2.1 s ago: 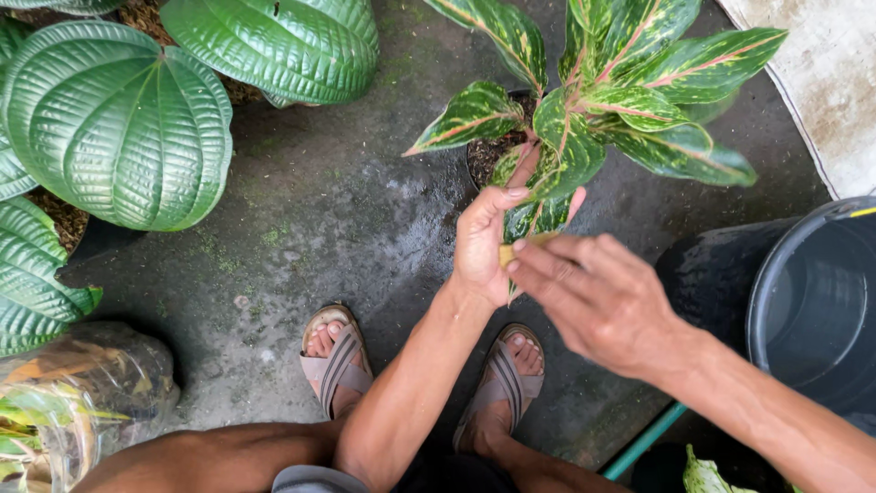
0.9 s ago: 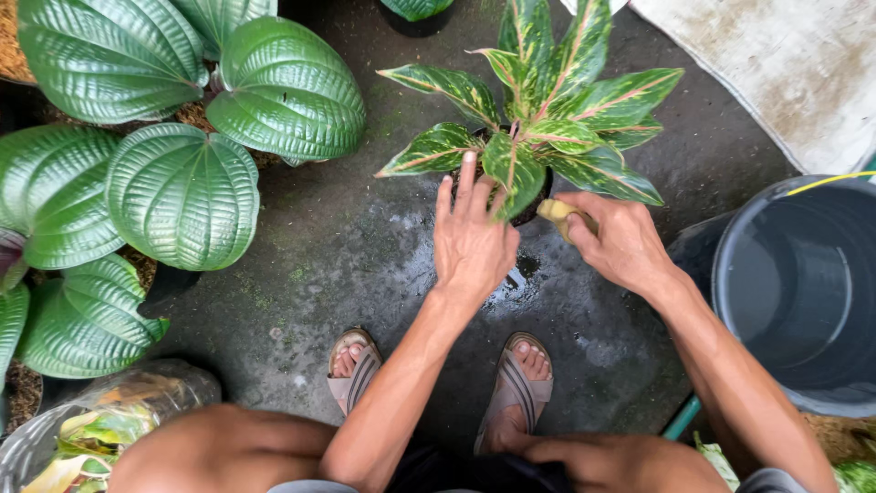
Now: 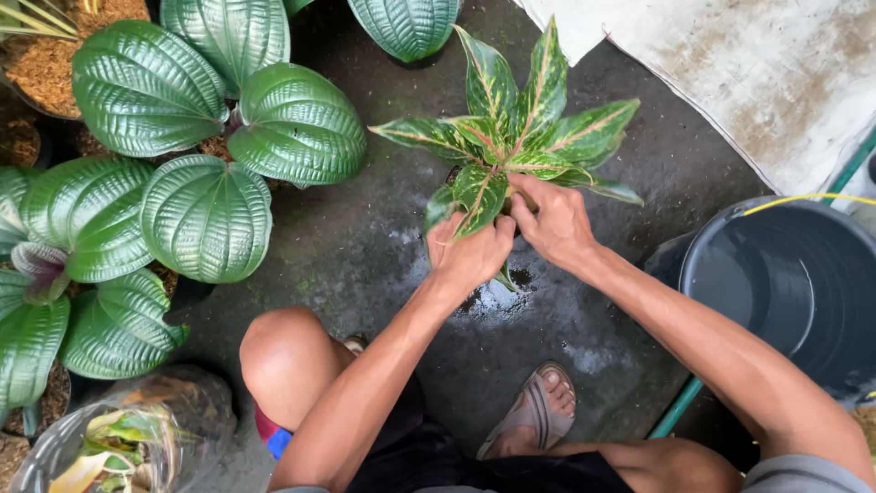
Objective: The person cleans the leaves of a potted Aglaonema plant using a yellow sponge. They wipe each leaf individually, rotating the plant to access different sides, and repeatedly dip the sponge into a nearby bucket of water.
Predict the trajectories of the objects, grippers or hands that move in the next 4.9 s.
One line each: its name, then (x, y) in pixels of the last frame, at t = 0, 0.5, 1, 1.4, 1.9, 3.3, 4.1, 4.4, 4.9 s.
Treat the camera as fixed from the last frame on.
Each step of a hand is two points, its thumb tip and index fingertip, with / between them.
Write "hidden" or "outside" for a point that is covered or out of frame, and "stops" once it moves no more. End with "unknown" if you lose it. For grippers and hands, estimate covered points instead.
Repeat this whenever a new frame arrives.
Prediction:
yellow sponge: (517, 200) (496, 216) (471, 233) (471, 252) (538, 281) (500, 284) (620, 229) (581, 198) (481, 209)
left hand: (502, 218)/(499, 205) (467, 214)/(490, 203) (464, 209)/(492, 205) (469, 213)/(499, 203) (505, 215)/(504, 186) (496, 221)/(504, 204) (539, 227)/(532, 209) (469, 184)/(484, 168) (449, 163)/(507, 161)
right hand: (519, 198)/(514, 173) (516, 215)/(510, 209) (498, 249)/(479, 233) (497, 267)/(479, 252) (565, 293)/(553, 281) (524, 302)/(509, 285) (647, 243)/(643, 217) (606, 206)/(598, 183) (516, 228)/(495, 208)

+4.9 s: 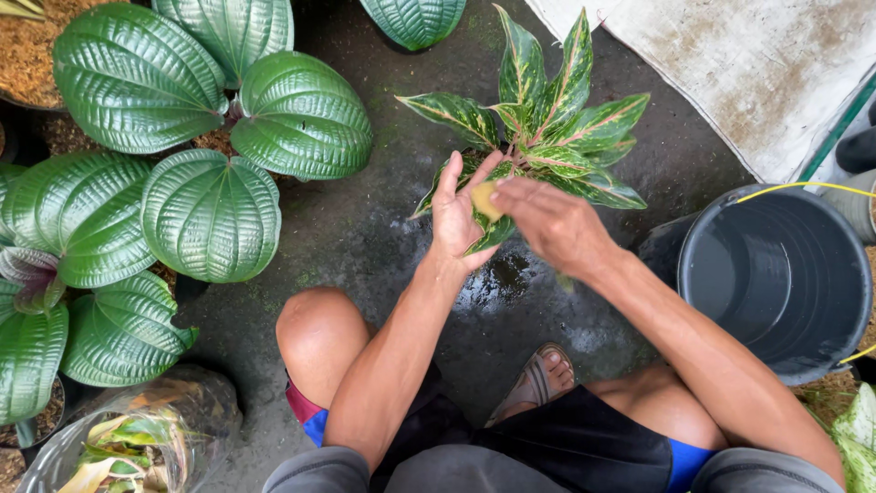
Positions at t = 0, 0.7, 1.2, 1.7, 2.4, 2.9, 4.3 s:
yellow sponge: (486, 200) (507, 178) (506, 202) (484, 239) (600, 203) (554, 197) (476, 165)
left hand: (452, 154)/(507, 150) (433, 167)/(502, 157) (425, 169)/(497, 160) (432, 181)/(490, 163) (504, 220)/(509, 174) (501, 220)/(502, 174) (450, 151)/(462, 163)
right hand: (520, 218)/(500, 199) (527, 198)/(510, 180) (528, 219)/(511, 211) (500, 263)/(504, 250) (623, 205)/(612, 188) (575, 196)/(572, 180) (495, 182)/(495, 156)

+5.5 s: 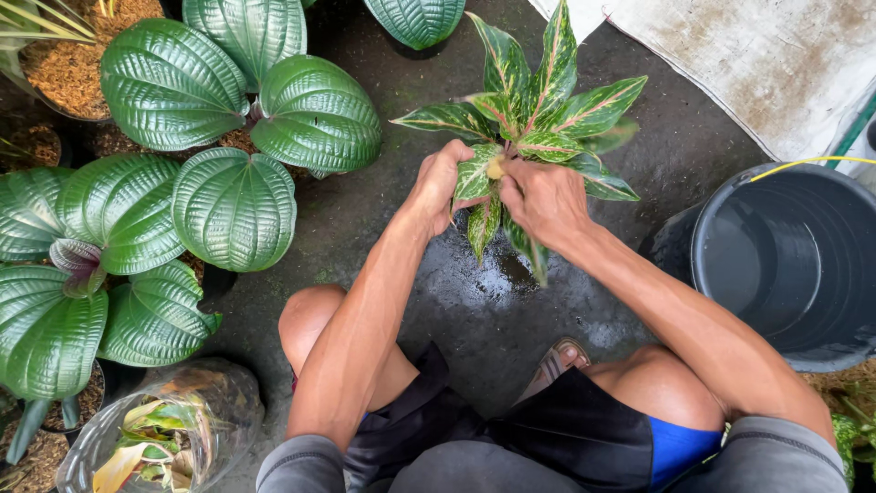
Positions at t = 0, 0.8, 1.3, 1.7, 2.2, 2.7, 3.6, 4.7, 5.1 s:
yellow sponge: (497, 167) (494, 167) (492, 205) (519, 174) (506, 187) (489, 219) (536, 168) (508, 233) (619, 150)
left hand: (468, 148)/(488, 156) (478, 162)/(510, 160) (480, 162)/(514, 165) (490, 169)/(503, 159) (485, 172)/(505, 169) (498, 172)/(517, 173) (505, 176)/(518, 173) (516, 179)/(534, 165) (538, 196)/(535, 153)
right hand: (509, 181)/(502, 168) (504, 180)/(498, 163) (503, 197)/(493, 184) (537, 182)/(525, 164) (515, 211)/(512, 190) (510, 221)/(496, 208) (558, 176)/(554, 165) (530, 242)/(513, 222) (633, 148)/(627, 135)

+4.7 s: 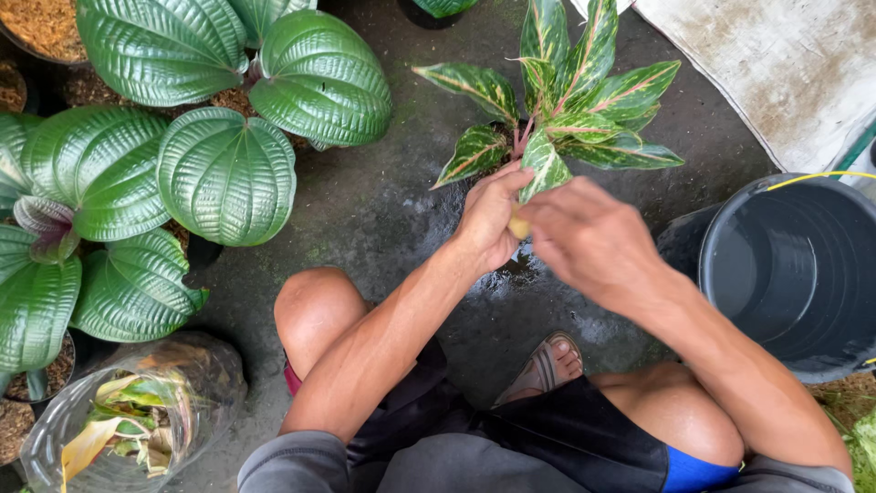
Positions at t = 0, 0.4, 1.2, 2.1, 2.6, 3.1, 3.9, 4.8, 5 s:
yellow sponge: (519, 226) (644, 148) (576, 114) (531, 129) (558, 58) (533, 111) hidden (708, 80) (803, 176)
left hand: (526, 169)/(545, 156) (550, 189)/(551, 143) (527, 86)/(498, 96) (520, 92)/(517, 108) (535, 103)/(539, 78) (552, 142)/(553, 127) (538, 130)/(532, 96) (520, 119)/(515, 96) (504, 121)/(508, 114)
right hand: (541, 237)/(525, 215) (660, 148)/(654, 134) (599, 101)/(597, 100) (543, 123)/(545, 121) (579, 51)/(578, 52) (567, 110)/(552, 103) (551, 121)/(538, 121) (718, 67)/(705, 58) (806, 163)/(826, 149)

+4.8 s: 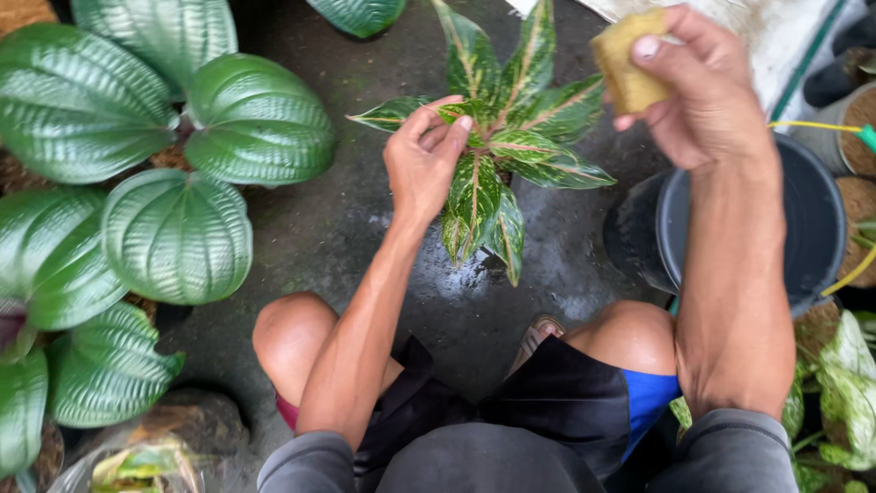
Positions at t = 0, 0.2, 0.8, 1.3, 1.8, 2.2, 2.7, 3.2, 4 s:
yellow sponge: (634, 62) (741, 131) (734, 185) (665, 146) (567, 90) (489, 115) (486, 103) (518, 22) hidden
left hand: (466, 124)/(457, 101) (452, 127)/(455, 120) (473, 120)/(477, 98) (508, 85)/(507, 70) (501, 105)/(490, 98) (460, 90)/(463, 125) (465, 84)/(457, 68) (482, 98)/(463, 71) (484, 124)/(474, 107)
right hand: (639, 48)/(627, 40) (741, 119)/(757, 102) (715, 181)/(707, 171) (503, 35)/(531, 32) (558, 75)/(553, 66) (492, 108)/(500, 90) (486, 99)/(486, 84) (537, 8)/outside (506, 127)/(485, 120)

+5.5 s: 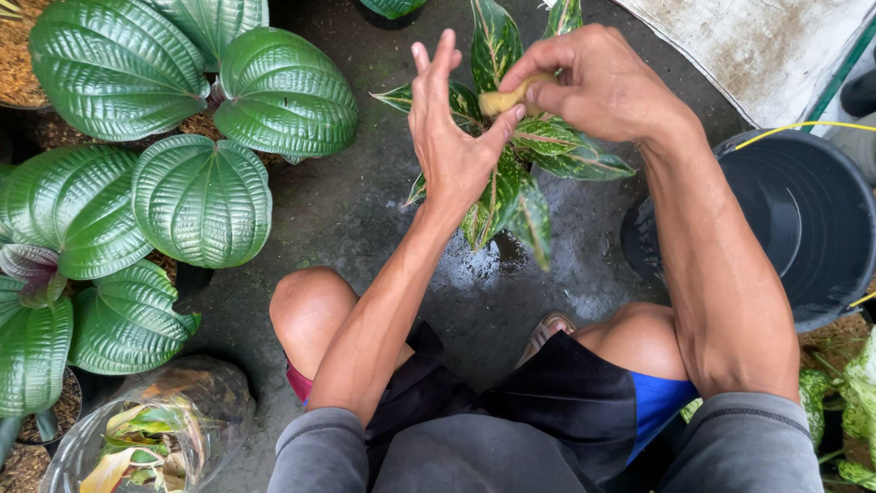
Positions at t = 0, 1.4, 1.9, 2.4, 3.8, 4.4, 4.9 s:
yellow sponge: (509, 97) (547, 29) (478, 104) (511, 95) (559, 54) (510, 116) hidden
left hand: (520, 112)/(444, 33) (483, 96)/(426, 62) (440, 67)/(459, 97) (474, 71)/(481, 72) (510, 103)/(509, 83) (513, 128)/(495, 51) (503, 113)/(500, 104)
right hand: (533, 92)/(508, 81) (566, 24)/(565, 22) (505, 105)/(489, 104) (541, 86)/(529, 80) (581, 48)/(567, 29) (532, 107)/(516, 102) (518, 110)/(504, 102)

